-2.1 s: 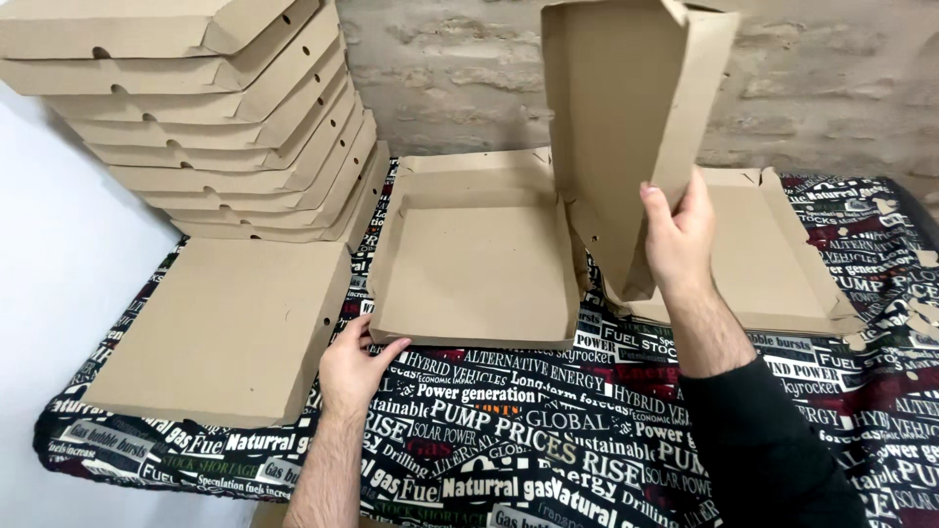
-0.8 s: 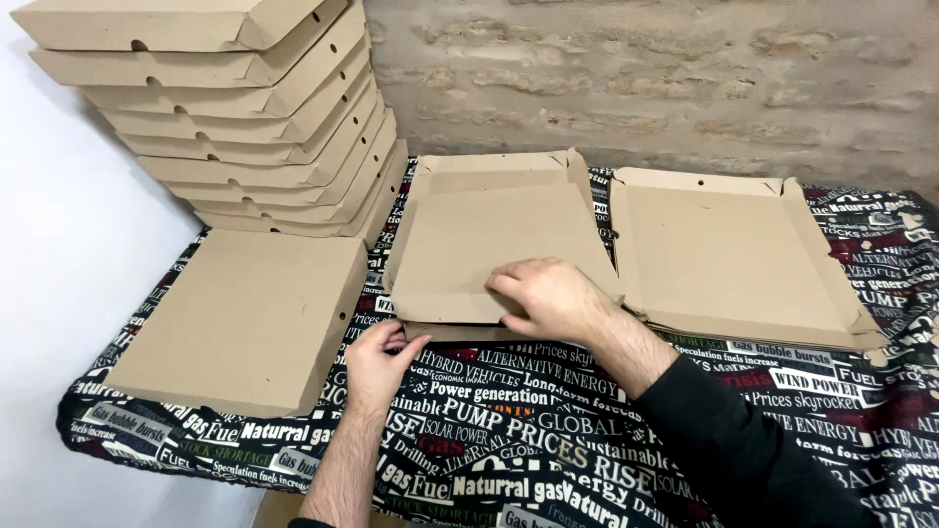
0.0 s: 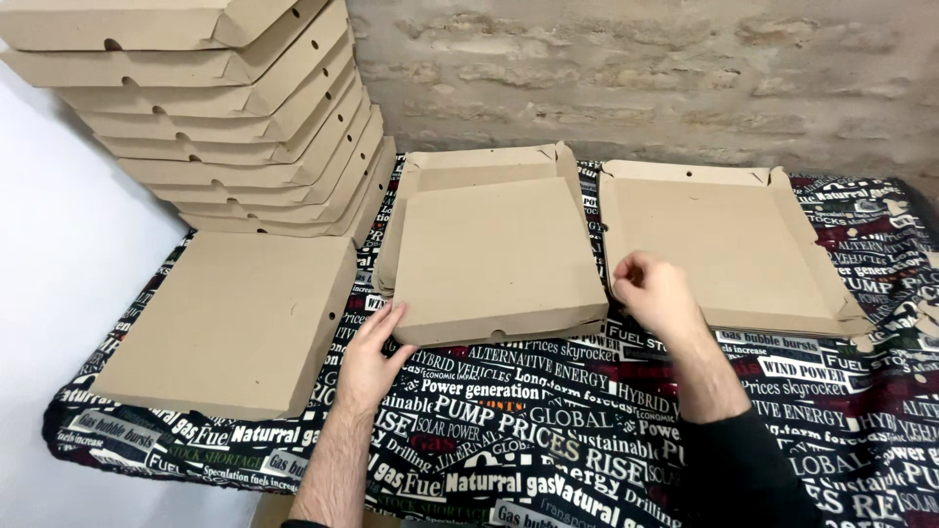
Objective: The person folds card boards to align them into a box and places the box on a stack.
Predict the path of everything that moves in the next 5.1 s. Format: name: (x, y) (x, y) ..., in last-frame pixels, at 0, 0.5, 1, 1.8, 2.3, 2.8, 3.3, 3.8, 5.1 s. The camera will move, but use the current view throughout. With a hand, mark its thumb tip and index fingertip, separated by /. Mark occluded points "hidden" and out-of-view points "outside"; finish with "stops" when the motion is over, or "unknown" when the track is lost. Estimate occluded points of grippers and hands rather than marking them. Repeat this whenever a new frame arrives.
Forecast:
cardboard pizza box lid: (496, 254) (496, 255) (490, 258) (448, 285) (236, 354) (208, 326) (214, 307) stops
cardboard pizza box base: (484, 161) (484, 161) (484, 161) (484, 161) (484, 161) (484, 161) (484, 161) (484, 161) (567, 258)
left hand: (412, 348)/(403, 303) (407, 349)/(403, 306) (401, 325)/(386, 305) (402, 361)/(384, 356) (165, 457)/(146, 481) (117, 407)/(101, 417) (131, 381)/(127, 405) (455, 324)/(451, 313) (513, 325)/(507, 320)
right hand: (612, 290)/(614, 281) (601, 327)/(600, 314) (583, 308)/(591, 320) (543, 329)/(550, 338) (540, 344)/(538, 352) (540, 351)/(538, 356) (535, 360)/(536, 364) (532, 362)/(532, 362) (662, 269)/(614, 278)

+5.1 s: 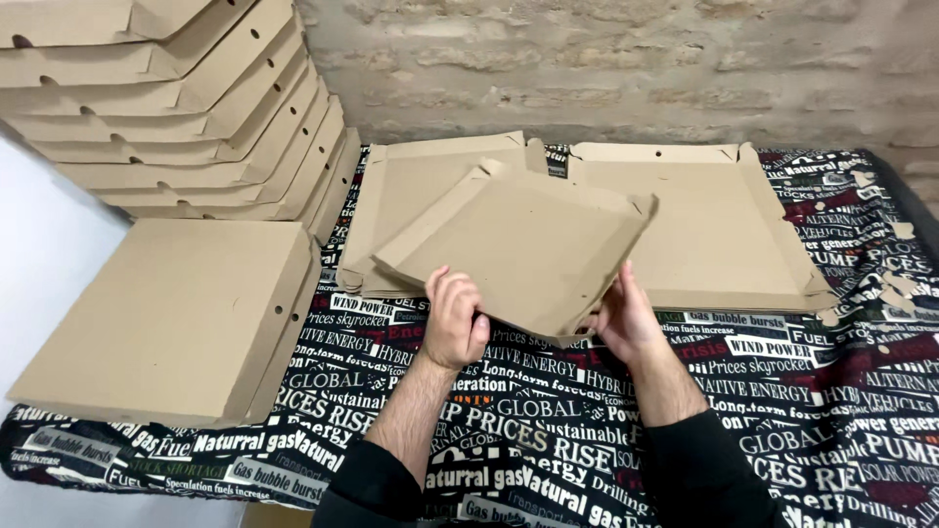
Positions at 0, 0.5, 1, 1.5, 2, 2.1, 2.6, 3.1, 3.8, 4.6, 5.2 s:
cardboard pizza box base: (516, 246) (532, 246) (585, 229) (600, 222) (587, 229) (575, 246) (587, 218) (589, 212) (579, 229) (585, 230) (591, 228)
left hand: (484, 315)/(478, 310) (530, 331)/(506, 304) (537, 323)/(529, 324) (535, 313)/(532, 309) (482, 292)/(477, 288) (451, 289)/(447, 288) (540, 336)/(526, 300) (532, 318)/(526, 314) (469, 296)/(459, 292) (545, 332)/(536, 328) (537, 322)/(533, 319)
right hand: (631, 251)/(586, 262) (608, 269)/(600, 276) (615, 268)/(615, 269) (611, 267)/(614, 264) (747, 266)/(672, 260) (728, 253)/(673, 258) (645, 263)/(651, 276) (623, 262)/(629, 261) (744, 267)/(672, 243) (615, 264)/(625, 269) (613, 266)/(626, 265)

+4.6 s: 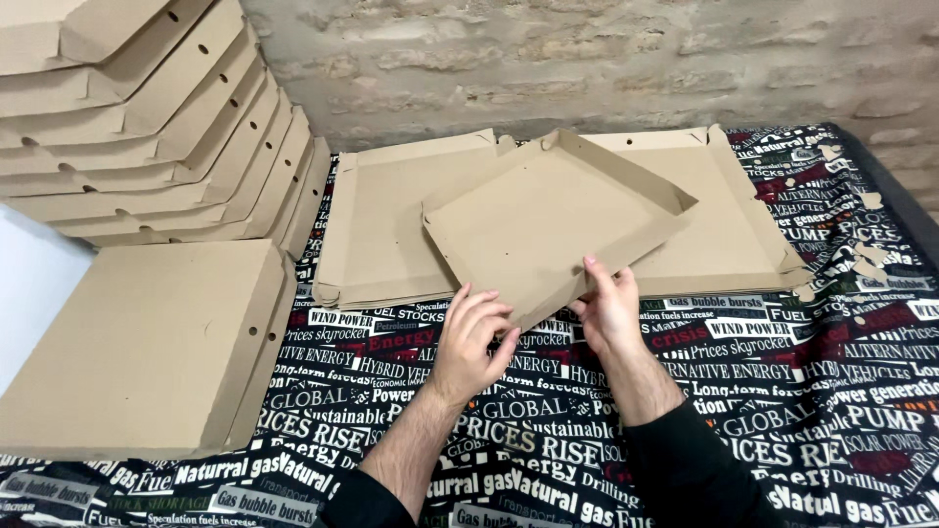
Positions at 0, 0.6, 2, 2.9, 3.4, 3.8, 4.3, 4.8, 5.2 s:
cardboard pizza box base: (555, 224) (561, 222) (559, 213) (538, 211) (449, 237) (441, 242) stops
left hand: (522, 331)/(513, 328) (513, 322)/(508, 319) (531, 341)/(508, 309) (513, 322)/(504, 311) (478, 316)/(433, 287) (449, 322)/(435, 319) (446, 321)/(430, 312) stops
right hand: (588, 257)/(600, 260) (587, 259)/(600, 257) (590, 257)/(600, 253) (562, 264)/(579, 246) (552, 280)/(563, 253) (613, 303)/(618, 284) (624, 297)/(630, 286) (624, 300)/(631, 286) (625, 291)/(636, 280)

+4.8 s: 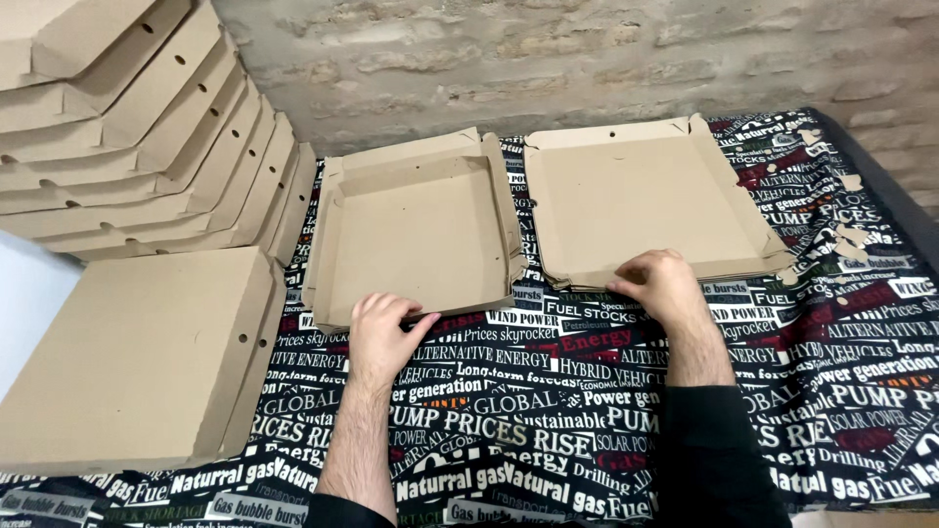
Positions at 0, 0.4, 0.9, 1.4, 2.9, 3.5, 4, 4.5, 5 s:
cardboard pizza box lid: (646, 201) (646, 201) (646, 201) (637, 201) (731, 183) (734, 173) (595, 200) (578, 203) (560, 189)
left hand: (434, 317)/(420, 309) (432, 317)/(420, 309) (432, 316)/(421, 307) (432, 317)/(420, 308) (569, 251)/(568, 248) (572, 256)/(564, 234) (428, 271)/(418, 260) (441, 264)/(419, 229) (456, 262)/(444, 247)
right hand: (612, 290)/(619, 276) (613, 281)/(624, 270) (613, 287)/(618, 276) (611, 263)/(618, 261) (614, 244)/(625, 245) (586, 270)/(598, 270) (636, 235)/(647, 226) (658, 224)/(645, 224) (676, 243)/(631, 212)

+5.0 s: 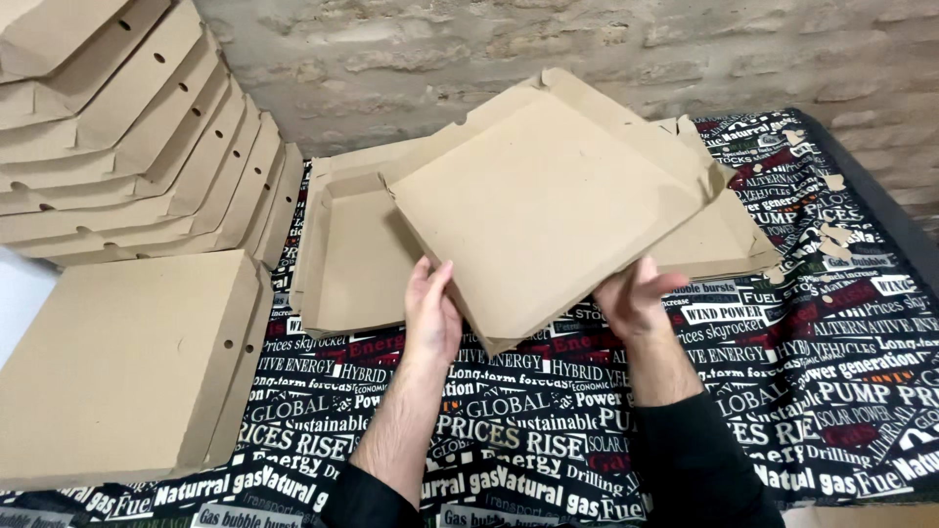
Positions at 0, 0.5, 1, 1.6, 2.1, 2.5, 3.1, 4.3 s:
cardboard pizza box lid: (555, 205) (549, 260) (574, 191) (580, 213) (586, 204) (591, 200) (585, 190) (554, 246)
left hand: (446, 265)/(434, 250) (425, 266)/(421, 253) (473, 280)/(455, 265) (532, 309)/(528, 307) (534, 310)/(532, 308) (528, 306)/(524, 305) (536, 310)/(531, 308) (401, 257)/(426, 256)
right hand: (667, 247)/(622, 215) (733, 246)/(671, 230) (676, 226)/(653, 234) (633, 242)/(636, 247) (617, 240)/(627, 239) (617, 241)/(626, 238) (604, 248)/(618, 238) (680, 264)/(664, 267)

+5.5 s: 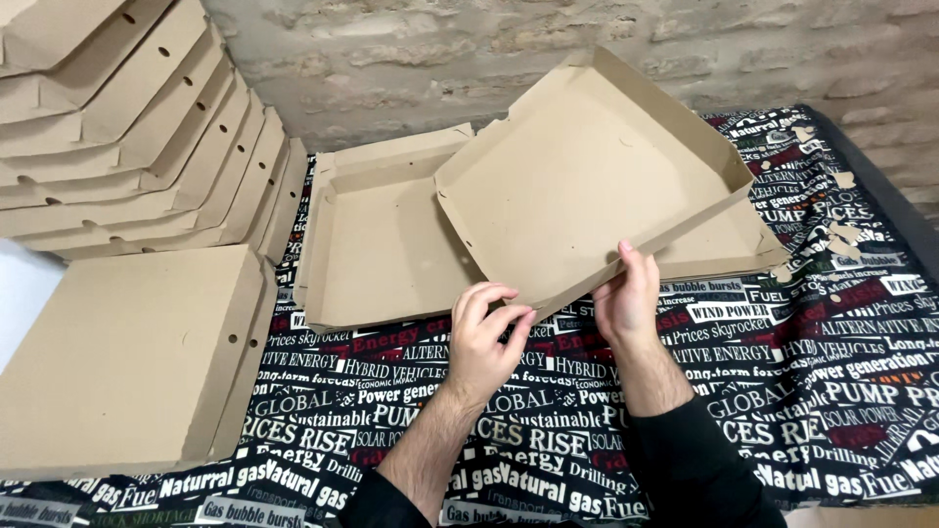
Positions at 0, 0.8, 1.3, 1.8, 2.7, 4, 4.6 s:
cardboard pizza box lid: (590, 183) (671, 114) (496, 94) (392, 174) (402, 236) (398, 246) (330, 303)
left hand: (531, 311)/(527, 311) (346, 331)/(297, 304) (352, 329)/(316, 307) (352, 331)/(317, 308) (345, 330)/(324, 313) (310, 323)/(296, 306) (272, 402)/(260, 393)
right hand: (625, 249)/(625, 241) (686, 184)/(701, 172) (522, 143)/(533, 118) (409, 184)/(409, 144) (423, 310)/(396, 281) (494, 286)/(507, 289) (493, 287)/(490, 310)

